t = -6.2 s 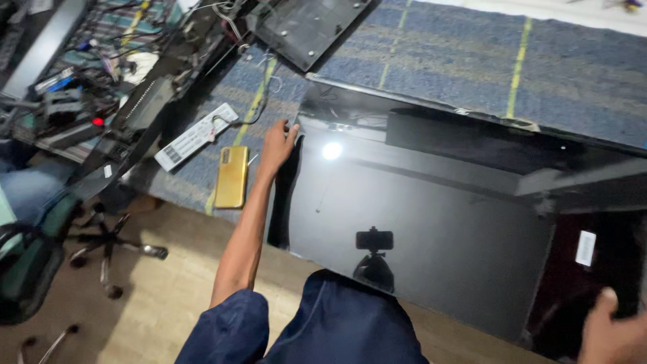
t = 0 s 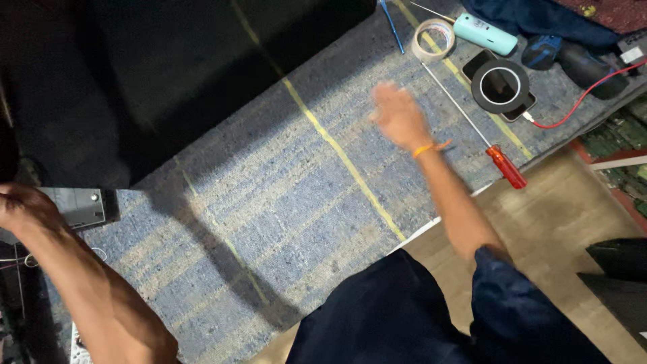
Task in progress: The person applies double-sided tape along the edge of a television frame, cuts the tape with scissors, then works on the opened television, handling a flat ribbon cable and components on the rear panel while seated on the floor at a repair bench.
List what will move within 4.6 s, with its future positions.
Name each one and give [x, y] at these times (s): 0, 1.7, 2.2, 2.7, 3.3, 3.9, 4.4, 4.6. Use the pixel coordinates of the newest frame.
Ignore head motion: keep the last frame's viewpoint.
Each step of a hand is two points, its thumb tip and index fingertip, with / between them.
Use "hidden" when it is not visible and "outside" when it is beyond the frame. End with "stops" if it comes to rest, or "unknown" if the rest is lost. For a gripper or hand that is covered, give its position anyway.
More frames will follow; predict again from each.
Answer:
flat-screen television: hidden [171, 62] [199, 68] [315, 168] [320, 175] [326, 176] stops
right hand: [371, 118]/[375, 88] [450, 72]/[453, 70] [427, 53]/[394, 35] [483, 151]/[456, 165] [470, 169]/[448, 176] [401, 221]/[399, 209] [388, 233]/[382, 218] [386, 231]/[378, 217]

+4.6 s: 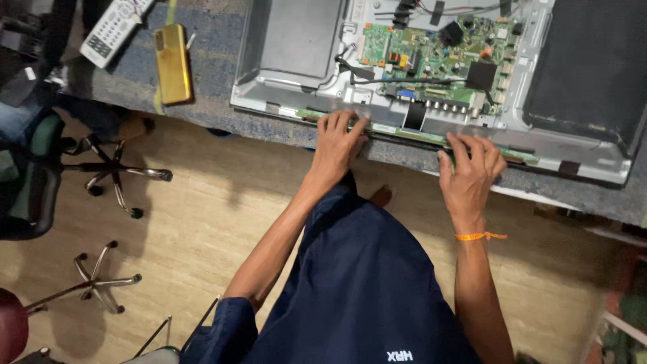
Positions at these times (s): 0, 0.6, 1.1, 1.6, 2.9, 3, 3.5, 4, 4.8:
long green circuit strip: [414, 135] [412, 146] [412, 146] [402, 143] stops
left hand: [364, 141]/[367, 120] [364, 145]/[364, 129] [365, 78]/[352, 58] [378, 73]/[352, 33] [384, 58]/[360, 12] [388, 59]/[363, 12] [348, 39]/[332, 12] [341, 136]/[339, 131] [365, 158]/[364, 152]
right hand: [440, 157]/[449, 138] [436, 160]/[444, 155] [428, 168]/[432, 161] [432, 172]/[435, 167] [418, 147]/[429, 131] [413, 139]/[430, 116] [400, 199]/[404, 172] [414, 204]/[421, 183] [499, 144]/[514, 146]

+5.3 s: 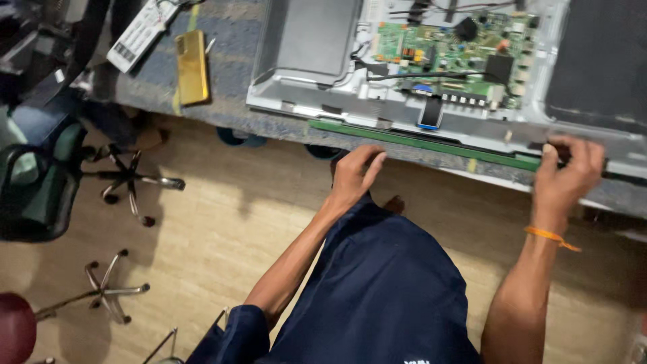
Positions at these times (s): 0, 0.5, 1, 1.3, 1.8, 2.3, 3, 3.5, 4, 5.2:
left hand: [382, 156]/[380, 150] [348, 110]/[318, 102] [346, 113]/[330, 111] [345, 111]/[323, 101] [328, 112]/[324, 106] [328, 116]/[322, 112] [284, 84]/[284, 73] [314, 59]/[309, 42] [314, 53]/[309, 38] [414, 138]/[411, 122]
right hand: [545, 153]/[550, 149] [539, 159]/[555, 158] [540, 161]/[553, 159] [538, 159]/[553, 157] [539, 160]/[551, 160] [536, 159]/[549, 159] [325, 117]/[321, 111] [334, 114]/[330, 112] [346, 114]/[340, 111] [459, 161]/[462, 155]

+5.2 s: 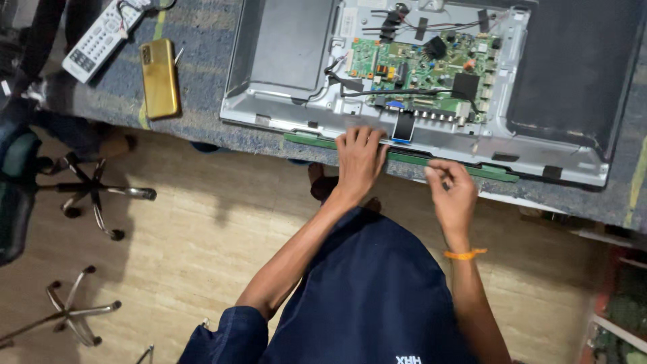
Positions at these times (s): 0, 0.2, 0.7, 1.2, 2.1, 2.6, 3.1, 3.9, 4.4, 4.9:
long green circuit strip: [402, 157] [403, 157] [402, 158] [401, 156] [402, 154] [424, 156] stops
left hand: [387, 147]/[384, 132] [389, 156]/[391, 135] [391, 142]/[391, 133] [392, 141]/[391, 132] [377, 133]/[394, 122] [373, 138]/[396, 129] [376, 141]/[397, 129] stops
right hand: [430, 169]/[433, 163] [418, 154]/[423, 140] [412, 148]/[413, 138] [407, 143]/[413, 139] [403, 152]/[411, 140] [392, 151]/[401, 154] [389, 148]/[408, 158] [393, 153]/[408, 158] [391, 156]/[400, 151] [407, 153]/[415, 152]

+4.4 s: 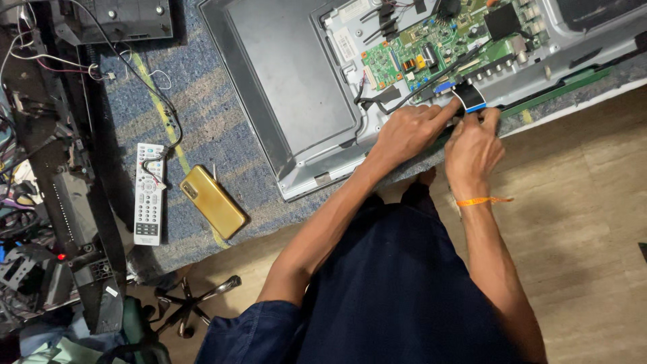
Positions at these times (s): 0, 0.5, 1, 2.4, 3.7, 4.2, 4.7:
left hand: [443, 123]/[456, 101] [441, 121]/[456, 98] [433, 119]/[453, 97] [440, 118]/[452, 97] [437, 117]/[452, 97] [443, 117]/[443, 105] [441, 131]/[453, 109]
right hand: [460, 125]/[467, 116] [474, 113]/[481, 106] [457, 120]/[464, 127] [450, 119]/[463, 118] [457, 109]/[470, 113] [454, 112]/[469, 106] [498, 106]/[498, 106]

